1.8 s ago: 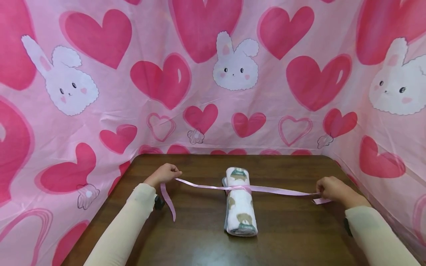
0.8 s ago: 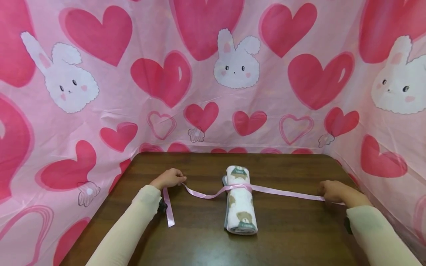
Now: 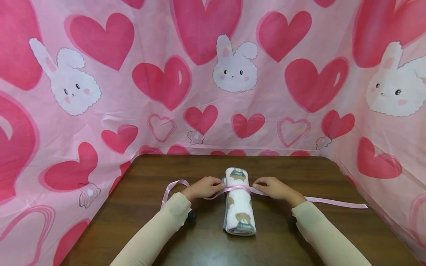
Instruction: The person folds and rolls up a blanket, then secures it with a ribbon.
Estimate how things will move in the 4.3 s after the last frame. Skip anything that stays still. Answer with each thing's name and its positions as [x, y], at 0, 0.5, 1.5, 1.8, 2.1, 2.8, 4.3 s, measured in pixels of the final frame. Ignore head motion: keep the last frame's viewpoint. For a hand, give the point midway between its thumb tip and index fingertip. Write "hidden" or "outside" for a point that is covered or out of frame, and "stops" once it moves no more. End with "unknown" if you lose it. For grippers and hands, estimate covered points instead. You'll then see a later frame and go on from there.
left hand: [222, 191] [225, 192] [220, 192] [219, 195] [218, 196] [215, 195] [230, 179]
right hand: [255, 188] [257, 193] [263, 194] [266, 196] [266, 196] [270, 196] [270, 198]

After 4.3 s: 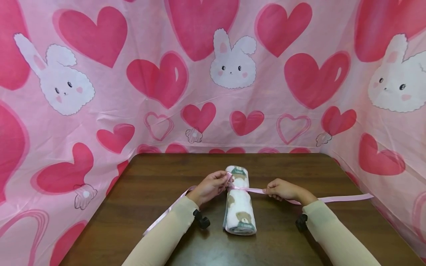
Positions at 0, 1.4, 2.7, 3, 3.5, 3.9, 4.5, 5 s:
left hand: [229, 179] [239, 183] [235, 185] stops
right hand: [269, 197] [270, 196] [302, 170] [308, 158] [314, 133] [306, 115] [250, 112] [222, 129]

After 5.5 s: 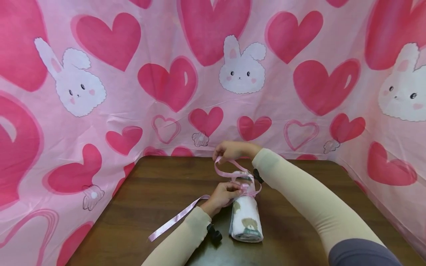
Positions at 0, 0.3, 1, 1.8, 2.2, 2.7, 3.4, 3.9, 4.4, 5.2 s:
left hand: [243, 193] [243, 193] [244, 193] [244, 192] [244, 191] [246, 192] [243, 193] [233, 178] [233, 179] [233, 191]
right hand: [217, 163] [213, 166] [238, 162] [251, 184] [250, 186] stops

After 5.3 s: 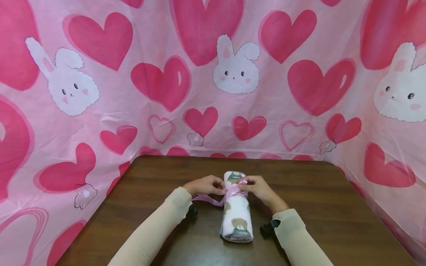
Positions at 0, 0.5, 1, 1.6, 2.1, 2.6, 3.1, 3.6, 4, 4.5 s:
left hand: [225, 192] [224, 190] [215, 181] [191, 171] [214, 203] [202, 194] [187, 181] [202, 216] [197, 202] [204, 188]

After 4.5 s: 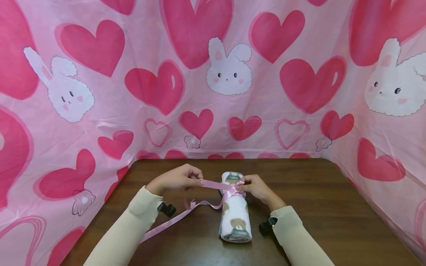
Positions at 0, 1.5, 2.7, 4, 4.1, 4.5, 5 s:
left hand: [200, 189] [247, 219] [227, 251] [266, 211] [270, 212] [267, 220] [252, 202]

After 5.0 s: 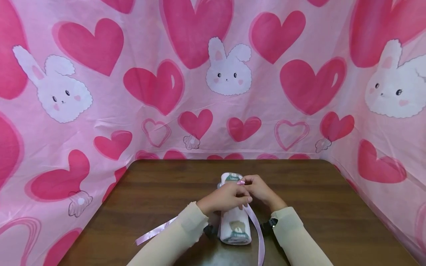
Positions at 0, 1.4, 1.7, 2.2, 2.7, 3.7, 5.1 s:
left hand: [251, 203] [234, 187] [232, 188] [232, 187] [233, 188] [235, 189] [234, 191]
right hand: [239, 189] [240, 187] [242, 196] [240, 205] [240, 201] [236, 191] [237, 191]

